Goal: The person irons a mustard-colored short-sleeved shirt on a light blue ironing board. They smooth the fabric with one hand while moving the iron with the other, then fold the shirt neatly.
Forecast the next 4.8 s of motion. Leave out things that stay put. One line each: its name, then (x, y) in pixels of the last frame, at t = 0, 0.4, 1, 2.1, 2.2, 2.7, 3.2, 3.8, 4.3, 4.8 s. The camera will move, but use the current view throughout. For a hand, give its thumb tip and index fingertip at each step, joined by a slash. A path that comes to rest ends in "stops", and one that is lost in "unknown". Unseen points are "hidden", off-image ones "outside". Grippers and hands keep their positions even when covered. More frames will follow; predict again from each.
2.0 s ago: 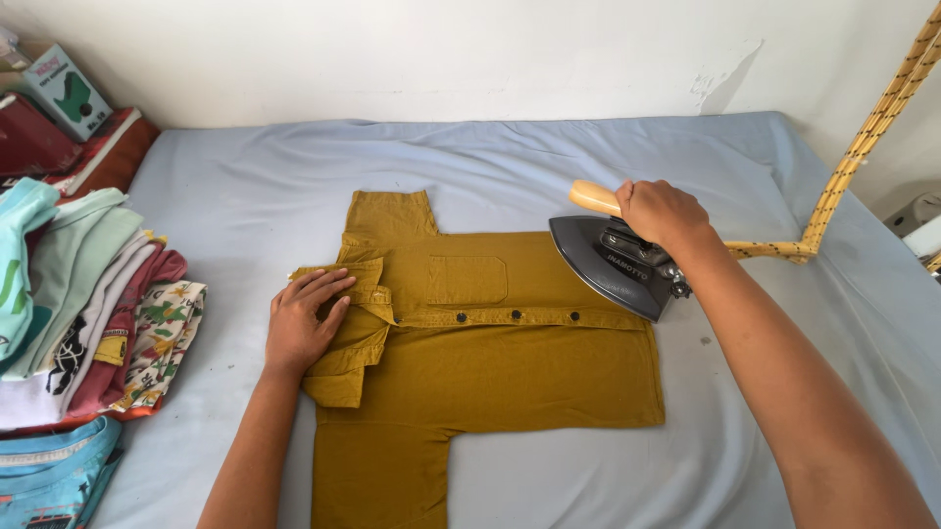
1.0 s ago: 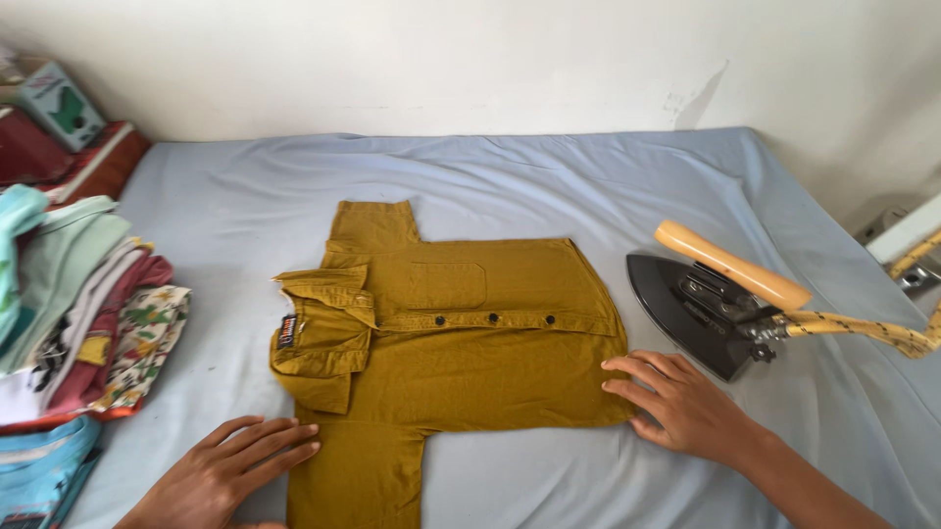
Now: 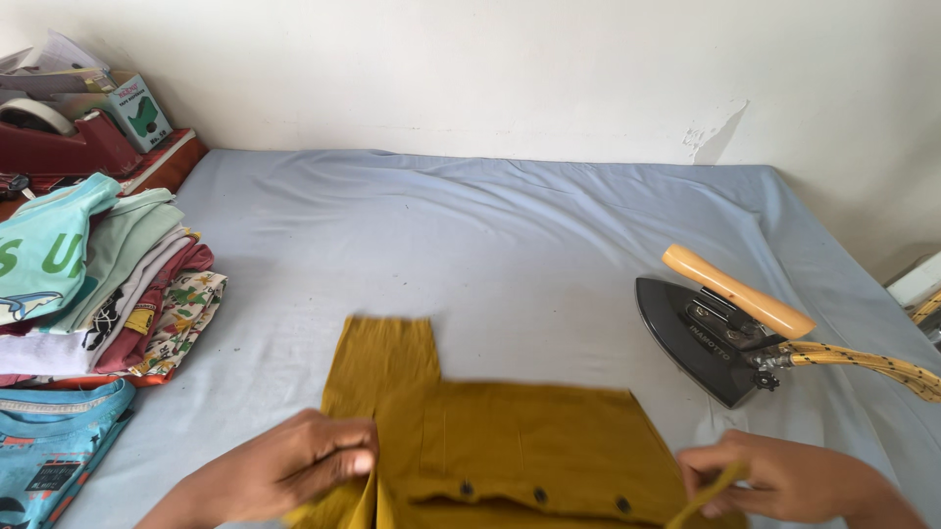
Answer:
black iron with wooden handle: (712, 331) (712, 331) (712, 331) (705, 332) (712, 328) (632, 355) (593, 293) (559, 303) (517, 309) (466, 309)
mustard short-sleeved shirt: (493, 463) (457, 317) (441, 300) (477, 363) (479, 364) (459, 360) stops
left hand: (370, 460)/(345, 467) (320, 183)/(325, 189) (381, 442)/(376, 405) (498, 317)/(496, 287) (543, 331)/(539, 289) (508, 293)/(500, 252) (376, 304)/(377, 268) (368, 297)/(367, 277) (359, 288)/(361, 271) (355, 283)/(354, 266)
right hand: (713, 507)/(700, 496) (614, 237)/(625, 227) (574, 352)/(570, 332) (705, 302)/(742, 304) (718, 302)/(755, 308) (644, 326)/(660, 317) (596, 263)/(623, 264) (561, 274)/(583, 271) (514, 279)/(539, 279) (456, 277)/(485, 277)

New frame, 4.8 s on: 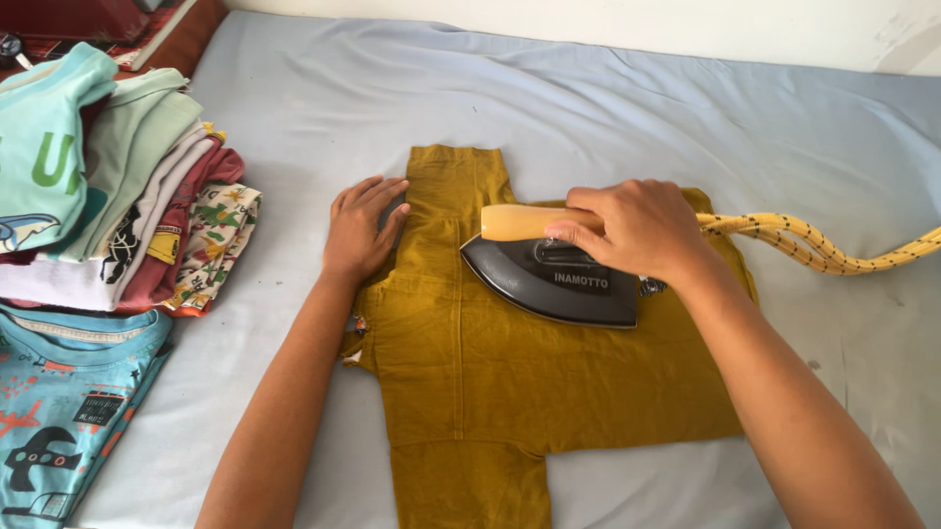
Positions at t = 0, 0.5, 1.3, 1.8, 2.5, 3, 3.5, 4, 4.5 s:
black iron with wooden handle: (559, 267) (506, 223) (469, 202) (521, 240) (680, 245) (717, 350) (717, 346) (662, 349) (591, 368)
left hand: (406, 207)/(405, 183) (410, 202)/(404, 177) (390, 196)/(364, 154) (421, 246)/(411, 182) (421, 238)/(423, 209) (388, 243)/(391, 213) (410, 283)/(417, 237) (411, 285)/(414, 243) (406, 277)/(414, 242)
right hand: (551, 223)/(585, 223) (499, 166)/(539, 176) (450, 141)/(490, 152) (498, 179)/(534, 185) (678, 192)/(711, 202) (722, 296)/(751, 312) (758, 276)/(772, 299) (723, 255)/(729, 283) (607, 293)/(629, 304)

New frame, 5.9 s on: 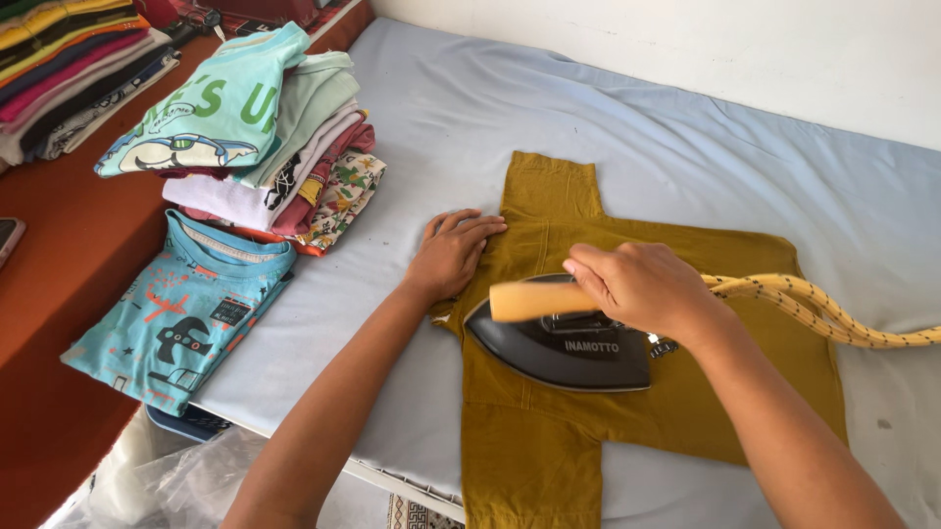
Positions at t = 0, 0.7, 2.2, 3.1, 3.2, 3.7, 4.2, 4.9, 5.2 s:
black iron with wooden handle: (565, 336) (599, 429) (803, 312) (703, 301) (696, 287) (633, 280) (584, 238) (591, 205) (604, 271)
left hand: (481, 245)/(501, 224) (507, 271)/(505, 234) (504, 270)/(506, 239) (503, 269)/(504, 236) (503, 270)/(504, 236) (505, 272)/(506, 236) (507, 269)/(506, 231) (502, 257)/(502, 229) (509, 270)/(509, 227)
right hand: (570, 266)/(591, 278) (627, 372)/(643, 376) (831, 267)/(867, 285) (709, 262)/(745, 266) (699, 241)/(737, 258) (630, 235)/(668, 237) (575, 193)/(606, 197) (592, 136)/(628, 151) (604, 217)/(643, 223)

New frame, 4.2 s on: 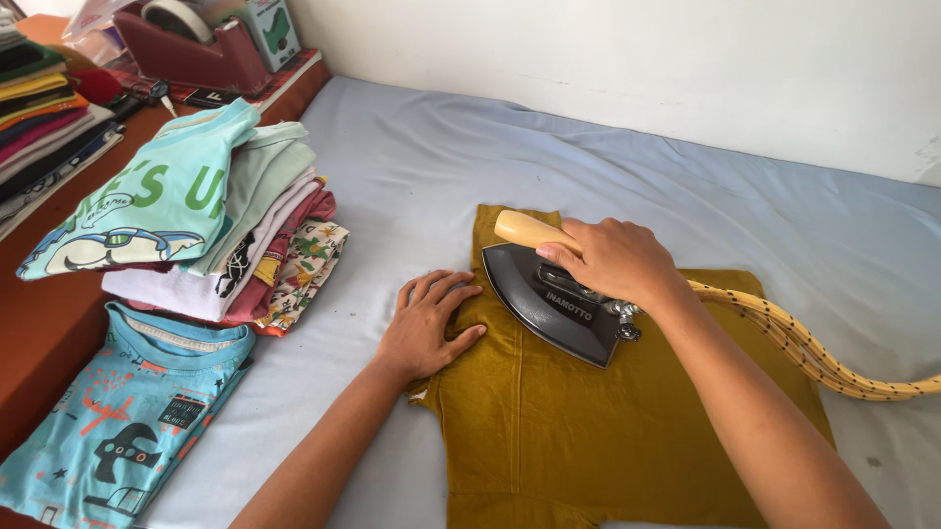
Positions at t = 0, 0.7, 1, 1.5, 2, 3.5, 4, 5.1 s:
black iron with wooden handle: (556, 294) (560, 255) (579, 326) (532, 319) (659, 328) (645, 424) (588, 441) (802, 466)
left hand: (481, 330)/(477, 290) (474, 318)/(472, 288) (483, 332)/(479, 286) (476, 330)/(441, 254) (480, 332)/(480, 299) (493, 325)/(498, 323) (506, 352)/(520, 314) (532, 336)/(500, 324)
right hand: (541, 251)/(573, 250) (554, 189)/(591, 200) (573, 272)/(613, 273) (510, 280)/(545, 269) (662, 271)/(707, 279) (636, 392)/(679, 384) (567, 400)/(616, 388) (814, 414)/(853, 429)

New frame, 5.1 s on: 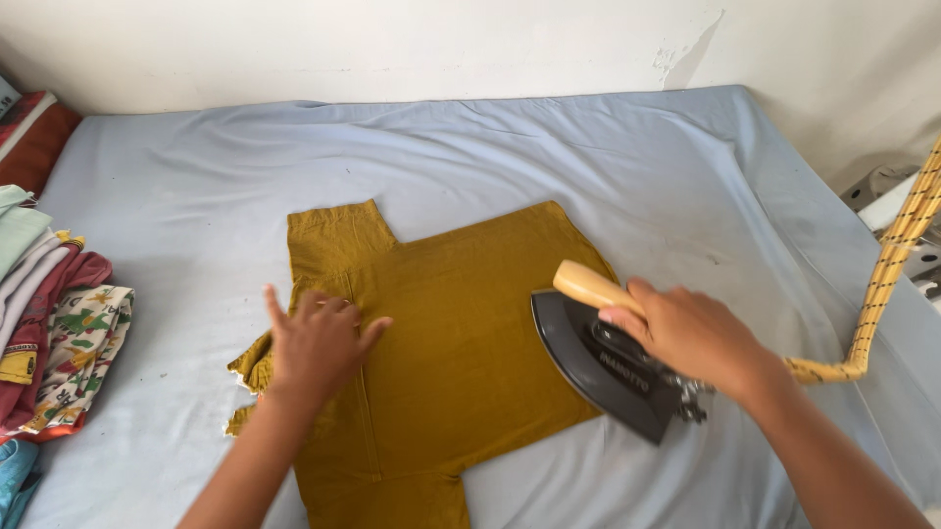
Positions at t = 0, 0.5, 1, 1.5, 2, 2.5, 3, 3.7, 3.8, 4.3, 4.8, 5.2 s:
black iron with wooden handle: (615, 357) (596, 295) (590, 261) (590, 315) (563, 242) (525, 264) (503, 328) (452, 300) (455, 324) (478, 358) (475, 296) (526, 366)
left hand: (377, 328)/(347, 328) (407, 326)/(386, 284) (409, 325)/(390, 284) (412, 325)/(392, 284) (411, 324)/(392, 285) (411, 323)/(390, 284) (390, 316)/(367, 274) (405, 320)/(341, 266) (406, 323)/(338, 267) (398, 320)/(338, 263) (405, 322)/(352, 267) (403, 315)/(362, 273)
right hand: (608, 311)/(643, 311) (600, 244)/(646, 259) (582, 208)/(618, 218) (589, 270)/(634, 273) (554, 193)/(585, 201) (515, 218)/(549, 218) (488, 295)/(526, 291) (423, 252)/(465, 253) (425, 280)/(466, 275) (453, 313)/(506, 303) (453, 246)/(498, 250) (509, 319)/(560, 314)

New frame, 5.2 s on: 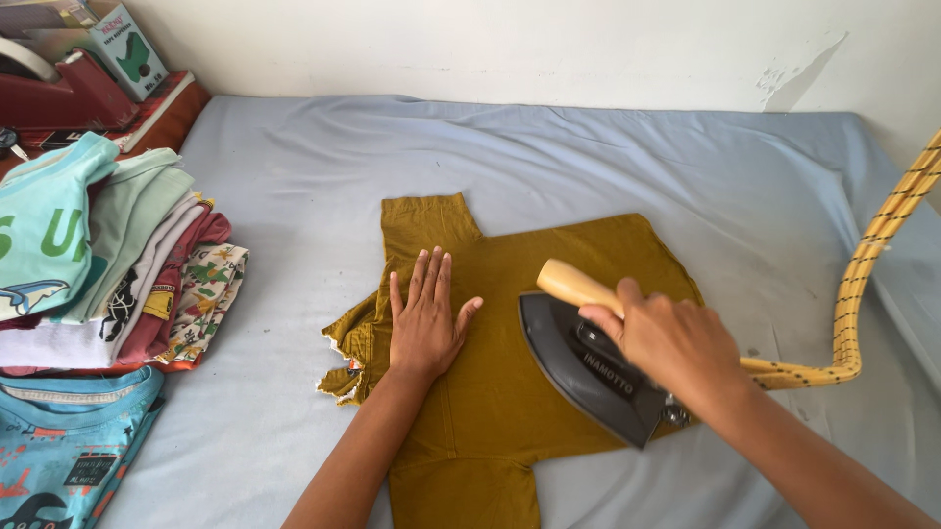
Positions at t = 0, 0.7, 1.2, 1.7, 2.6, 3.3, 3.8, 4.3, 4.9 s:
black iron with wooden handle: (598, 361) (645, 344) (675, 264) (636, 317) (578, 335) (573, 356) (652, 317) (684, 359) (691, 299)
left hand: (477, 300)/(442, 256) (459, 303)/(448, 265) (480, 309)/(481, 277) (481, 311)/(487, 283) (496, 317)/(452, 251) (497, 316)/(459, 250) (517, 340)/(515, 307) (536, 310)/(512, 298) (535, 303)/(525, 276)
right hand: (587, 313)/(638, 314) (641, 294)/(686, 300) (682, 210)/(720, 236) (636, 286)/(669, 281) (565, 300)/(605, 292) (554, 319)/(593, 313) (650, 268)/(699, 276) (683, 312)/(722, 314) (697, 246)/(740, 264)

